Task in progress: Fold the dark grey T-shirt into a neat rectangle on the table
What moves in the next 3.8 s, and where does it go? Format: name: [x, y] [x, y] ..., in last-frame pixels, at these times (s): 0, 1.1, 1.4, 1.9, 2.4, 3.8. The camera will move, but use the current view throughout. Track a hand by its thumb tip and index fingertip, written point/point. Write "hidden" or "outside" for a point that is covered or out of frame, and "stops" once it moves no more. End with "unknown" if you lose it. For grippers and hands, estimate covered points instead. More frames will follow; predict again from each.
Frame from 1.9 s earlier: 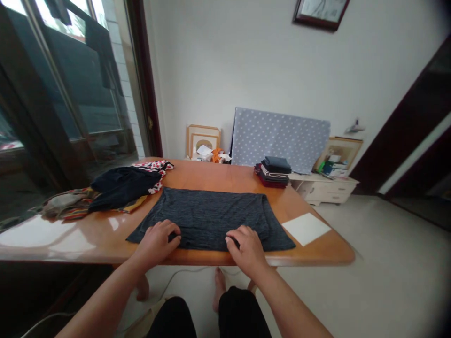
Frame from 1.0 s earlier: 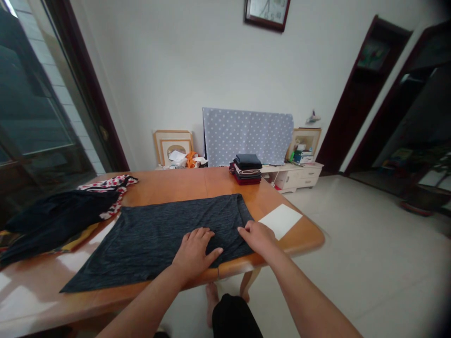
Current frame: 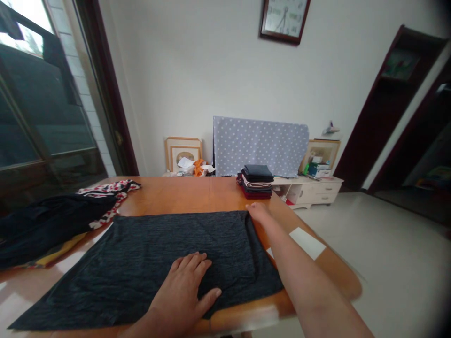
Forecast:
dark grey T-shirt: [173, 259] [180, 255] [179, 254] [176, 257] [171, 260] [168, 279]
left hand: [216, 291]/[213, 265] [217, 291]/[214, 265] [216, 290]/[215, 265] [218, 291]/[215, 266] [220, 293]/[214, 267] [205, 312]/[203, 281]
right hand: [248, 208]/[250, 213] [251, 211]/[251, 213] [249, 214]/[248, 215] [270, 190]/[266, 192] [255, 264]/[257, 262] [246, 277]/[248, 277]

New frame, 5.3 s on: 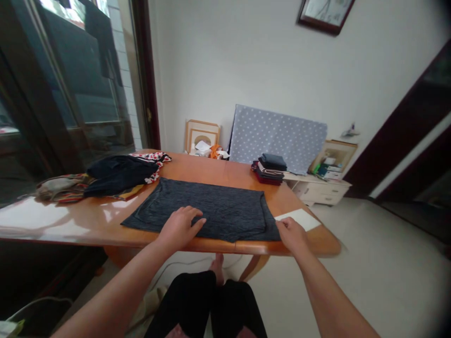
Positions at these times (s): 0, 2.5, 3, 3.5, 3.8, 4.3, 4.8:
dark grey T-shirt: [206, 208] [192, 207] [170, 214] [171, 216] [176, 214] [178, 214] [180, 214]
left hand: [204, 221]/[203, 218] [199, 201]/[200, 200] [142, 213]/[145, 210] [130, 214]/[129, 212] [133, 210]/[135, 206] [134, 215]/[141, 204] [143, 209]/[153, 201]
right hand: [278, 221]/[280, 226] [221, 171]/[223, 171] [174, 173]/[176, 173] [166, 178]/[166, 180] [171, 180]/[171, 183] [172, 184]/[171, 185] [164, 183]/[163, 181]

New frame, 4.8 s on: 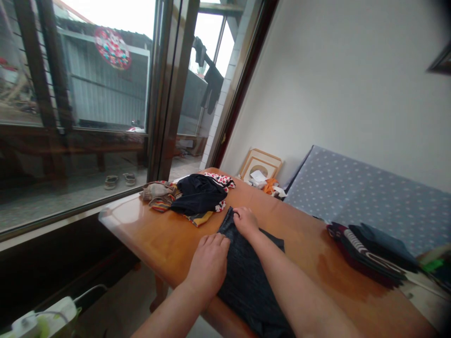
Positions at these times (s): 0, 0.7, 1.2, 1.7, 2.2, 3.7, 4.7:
dark grey T-shirt: [249, 272] [252, 265] [251, 264] [251, 264] [242, 267] [242, 263] [317, 271]
left hand: [222, 254]/[231, 246] [229, 263]/[233, 249] [273, 309]/[271, 283] [271, 317]/[268, 283] [237, 212]/[233, 209] unknown
right hand: [235, 216]/[233, 213] [276, 225]/[272, 226] [291, 290]/[297, 299] [295, 282]/[300, 294] [286, 241]/[286, 243] [286, 242]/[285, 241] [414, 254]/[413, 246]

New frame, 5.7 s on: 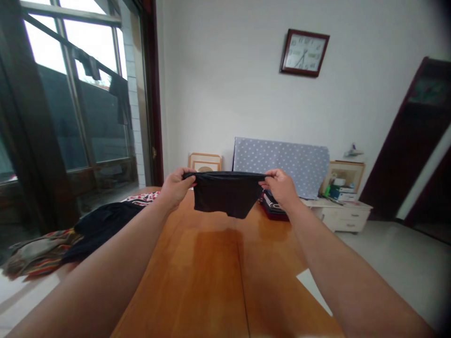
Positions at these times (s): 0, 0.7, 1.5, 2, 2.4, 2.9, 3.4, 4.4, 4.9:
dark grey T-shirt: [227, 192] [230, 256] [230, 275] [233, 273] [233, 275] [232, 275] [231, 270] stops
left hand: [197, 179]/[195, 175] [189, 286]/[197, 282] [187, 320]/[199, 305] [184, 322]/[195, 304] [182, 330]/[197, 307] [191, 315]/[195, 306] [190, 320]/[191, 321] [193, 312]/[191, 313] [191, 260]/[192, 263]
right hand: [266, 179]/[266, 176] [282, 291]/[274, 283] [275, 323]/[269, 315] [249, 321]/[246, 325] [216, 324]/[215, 317] [219, 307]/[217, 314] [216, 324]/[213, 321] [284, 281]/[290, 299] [283, 272]/[288, 284]

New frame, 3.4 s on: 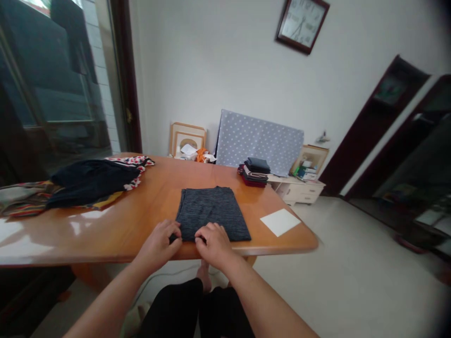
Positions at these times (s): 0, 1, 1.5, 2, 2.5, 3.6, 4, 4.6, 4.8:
left hand: [179, 239]/[179, 240] [181, 235]/[179, 236] [177, 207]/[178, 209] unknown
right hand: [199, 240]/[197, 239] [249, 216]/[251, 228] [250, 215]/[252, 224] [249, 215]/[251, 223] [249, 215]/[252, 223] [248, 215]/[252, 225] [247, 213]/[253, 224] [248, 217]/[252, 227] [249, 225]/[256, 241]

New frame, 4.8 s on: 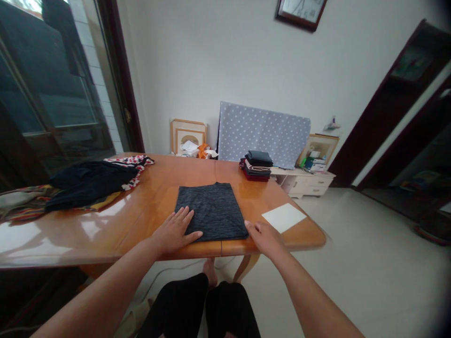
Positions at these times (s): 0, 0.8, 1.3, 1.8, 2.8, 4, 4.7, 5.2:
right hand: [247, 223]/[256, 239] [250, 230]/[250, 234] [236, 243]/[235, 242] [240, 233]/[241, 238] [239, 221]/[244, 229] [234, 203]/[240, 210] [217, 190]/[216, 184] [218, 189]/[216, 188]

